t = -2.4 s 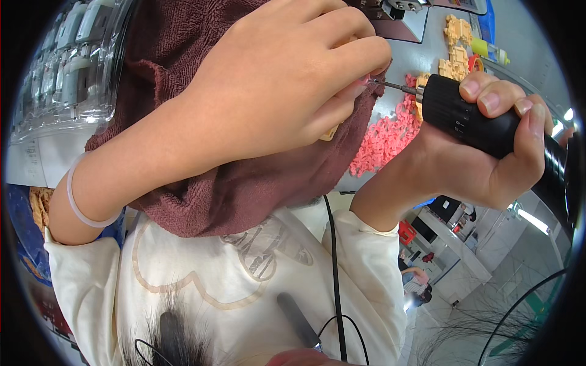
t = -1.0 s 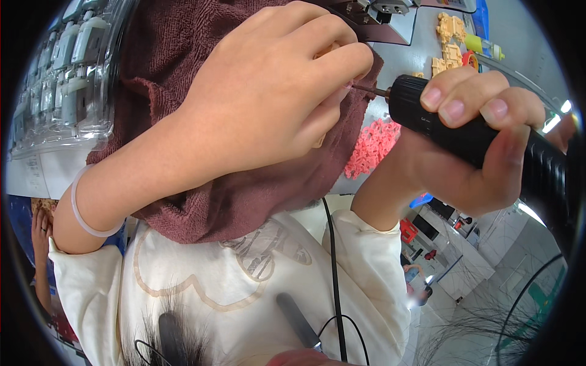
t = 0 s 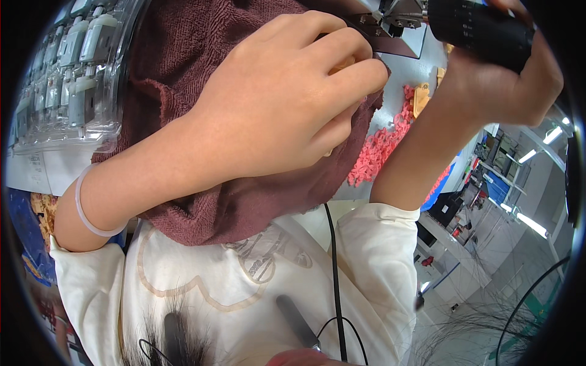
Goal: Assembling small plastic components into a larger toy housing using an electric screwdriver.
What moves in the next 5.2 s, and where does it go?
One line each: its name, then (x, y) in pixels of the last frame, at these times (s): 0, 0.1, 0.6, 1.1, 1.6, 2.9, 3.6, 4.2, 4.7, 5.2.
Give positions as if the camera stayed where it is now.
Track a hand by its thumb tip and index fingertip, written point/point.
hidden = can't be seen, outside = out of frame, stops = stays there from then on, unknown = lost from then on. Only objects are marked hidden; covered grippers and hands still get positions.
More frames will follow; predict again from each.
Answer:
black electric screwdriver: (499, 38) (501, 33) (495, 29) (531, 124) (491, 125) (490, 129) (483, 128) (486, 130) (485, 199) (473, 171)
tan toy housing with pink clip: (330, 149) (332, 150) (331, 148) (329, 145) (329, 147) hidden hidden (329, 141) (330, 120) (310, 134)
left hand: (337, 101)/(362, 82) (341, 101)/(363, 84) (344, 96)/(369, 84) (348, 94)/(364, 75) (358, 85)/(385, 56) (352, 102)/(368, 64) (355, 98)/(371, 60) (358, 103)/(374, 66) (323, 118)/(392, 78) (306, 162)/(331, 123)

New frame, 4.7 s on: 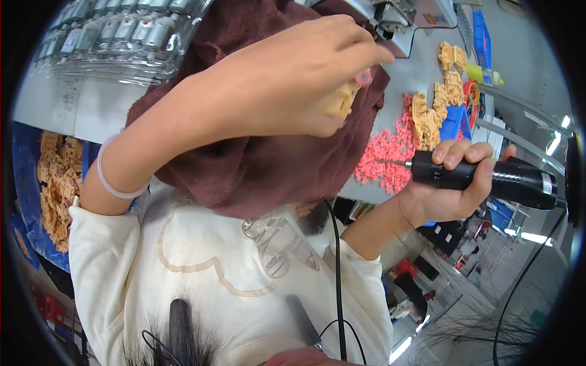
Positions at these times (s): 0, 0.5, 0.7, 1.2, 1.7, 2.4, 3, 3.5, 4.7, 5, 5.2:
black electric screwdriver: (483, 178) (472, 172) (472, 185) (418, 113) (378, 97) stops
tan toy housing with pink clip: (344, 99) (329, 109) (113, 227) hidden hidden hidden hidden hidden hidden hidden hidden
tan toy housing: hidden hidden hidden hidden (466, 88) (453, 75) (334, 98) (325, 118) (332, 107) (334, 102) (335, 102)
small silver motor: hidden hidden hidden hidden hidden hidden (237, 45) (341, 89) hidden hidden hidden
left hand: (338, 100)/(388, 64) (324, 134)/(345, 100) (148, 264)/(114, 144) unknown
right hand: (495, 173)/(513, 143) (472, 161)/(487, 135) (471, 175)/(485, 155) (411, 112)/(432, 99) (423, 76)/(425, 61) (461, 84)/(464, 73) (343, 80)/(351, 45) (388, 168)/(406, 144) (382, 140)/(390, 141) (383, 135)/(391, 136) (390, 137)/(393, 133)

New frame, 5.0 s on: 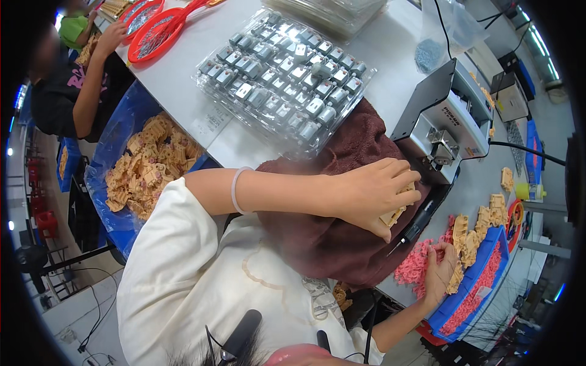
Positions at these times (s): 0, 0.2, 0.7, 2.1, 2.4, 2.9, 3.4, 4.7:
black electric screwdriver: (426, 212) (426, 212) (426, 212) (426, 212) (426, 212) (426, 212) (426, 212) (527, 239)
tan toy housing: (396, 210) (396, 211) (401, 212) (399, 210) (399, 211) (395, 214) (394, 214) (398, 223)
small pink plastic clip: hidden hidden hidden (433, 215) (421, 205) (417, 200) (418, 201) (422, 207)
left hand: (384, 231)/(417, 195) (385, 231)/(418, 196) (390, 236)/(422, 199) (388, 230)/(426, 185) (387, 232)/(432, 181) (390, 230)/(429, 184) (389, 231)/(428, 186) (415, 208)/(422, 198)
right hand: (430, 249)/(436, 251) (435, 251)/(438, 248) (447, 257)/(450, 249) (438, 220)/(443, 213) (420, 207)/(425, 205) (406, 206)/(417, 198) (405, 204)/(416, 203) (538, 237)/(538, 215)

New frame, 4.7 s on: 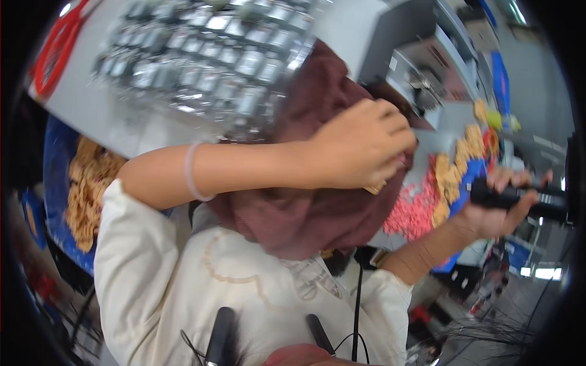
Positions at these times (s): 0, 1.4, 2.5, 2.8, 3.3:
black electric screwdriver: (522, 199) (486, 109) (482, 183) (478, 180) (473, 181)
right hand: (534, 202)/(533, 177) (494, 68)/(525, 71) (507, 170)/(497, 170) (504, 169)/(492, 167) (497, 171)/(483, 168)

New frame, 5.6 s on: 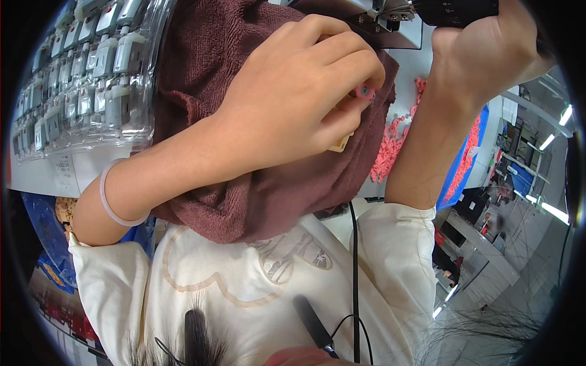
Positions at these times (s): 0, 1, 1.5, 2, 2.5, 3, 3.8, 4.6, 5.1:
black electric screwdriver: (476, 11) (488, 109) (475, 107) (470, 115) (464, 116) (521, 187) (398, 42) (392, 55) (392, 55)
tan toy housing: (342, 133) (344, 142) (338, 146) (337, 147) (338, 141) (342, 94) hidden hidden hidden
tan toy housing: hidden hidden hidden hidden hidden hidden (490, 78) (455, 32) (323, 152)
left hand: (354, 95)/(368, 81) (366, 97)/(376, 78) (362, 94)/(372, 77) (361, 88)/(372, 60) (364, 97)/(373, 68) (333, 123)/(360, 92) (62, 108)/(50, 70) (37, 141)/(35, 112) unknown

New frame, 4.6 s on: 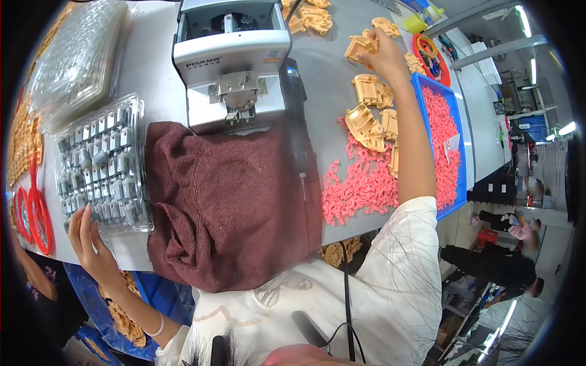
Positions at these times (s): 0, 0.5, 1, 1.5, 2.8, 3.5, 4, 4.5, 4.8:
tan toy housing: (363, 49) (221, 214) (213, 203) (213, 203) (226, 192) (228, 187) (229, 182) (247, 183) (253, 186)
small silver motor: hidden (82, 201) (81, 207) (130, 212) hidden hidden hidden (251, 167) hidden
small pink plastic clip: hidden hidden hidden hidden hidden (335, 159) (339, 159) (247, 157) (247, 165)
left hand: (88, 227)/(85, 209) (74, 208)/(70, 193) (70, 200)/(68, 192) (138, 217)/(130, 195) (217, 185)/(233, 178) (246, 222)/(247, 169) (246, 217)/(245, 161) (262, 210)/(244, 143) (265, 210)/(243, 141)
right hand: (362, 53)/(375, 39) (237, 199)/(208, 189) (272, 196)/(251, 173) (310, 206)/(299, 186) (344, 169)/(338, 158) (339, 163)/(345, 157) (343, 161)/(348, 157) (261, 157)/(258, 154) (258, 171)/(254, 164)

